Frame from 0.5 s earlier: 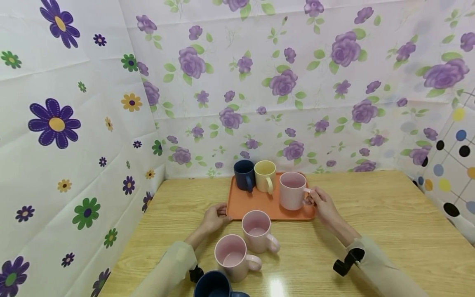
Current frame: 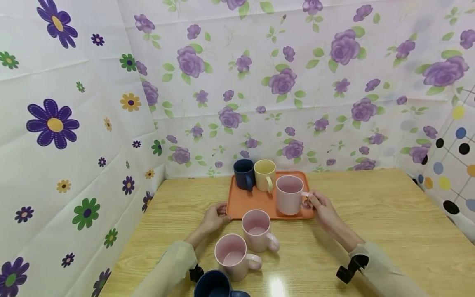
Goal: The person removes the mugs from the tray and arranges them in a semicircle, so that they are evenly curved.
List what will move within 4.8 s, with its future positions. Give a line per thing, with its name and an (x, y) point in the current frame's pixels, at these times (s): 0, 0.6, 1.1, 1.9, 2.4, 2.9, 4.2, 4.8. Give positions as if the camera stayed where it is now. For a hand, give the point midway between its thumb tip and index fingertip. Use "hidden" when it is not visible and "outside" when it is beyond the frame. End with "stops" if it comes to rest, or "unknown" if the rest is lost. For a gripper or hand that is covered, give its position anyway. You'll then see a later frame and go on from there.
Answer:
pink mug: (289, 195) (290, 201) (288, 209) (288, 216) (288, 220) (287, 221) stops
right hand: (304, 195) (304, 202) (304, 207) (304, 215) (304, 219) (301, 220) (296, 212) (288, 197)

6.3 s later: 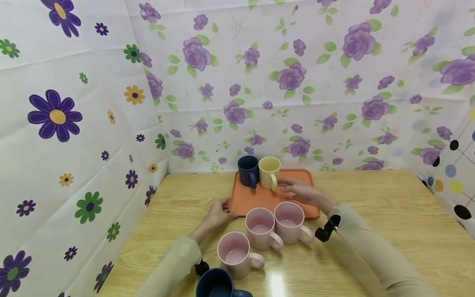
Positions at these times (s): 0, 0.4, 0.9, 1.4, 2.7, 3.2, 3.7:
yellow mug: (269, 172) (270, 172) (271, 175) (278, 182) (307, 193) (321, 204) (327, 219)
right hand: (276, 184) (274, 184) (276, 185) (284, 191) (316, 201) (330, 212) (339, 227)

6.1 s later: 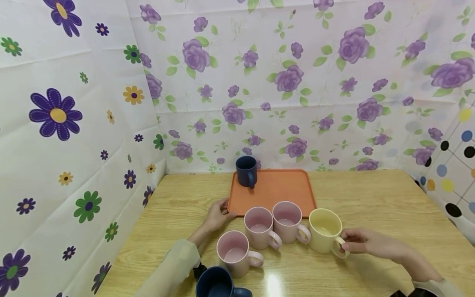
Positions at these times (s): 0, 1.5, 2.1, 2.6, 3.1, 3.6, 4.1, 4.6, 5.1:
dark blue mug: (246, 171) (246, 171) (246, 171) (247, 171) (249, 177) (248, 182) (248, 179) (254, 173) (264, 176)

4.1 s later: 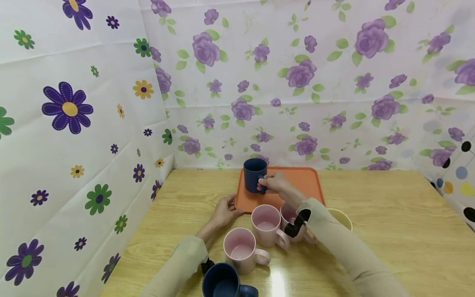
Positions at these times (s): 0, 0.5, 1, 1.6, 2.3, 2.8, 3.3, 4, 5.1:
dark blue mug: (255, 176) (262, 170) (273, 174) (298, 182) (335, 210) (353, 239) (360, 271) (361, 276) hidden
right hand: (256, 180) (263, 179) (277, 186) (305, 198) (351, 229) (374, 257) (388, 286) (386, 292) unknown

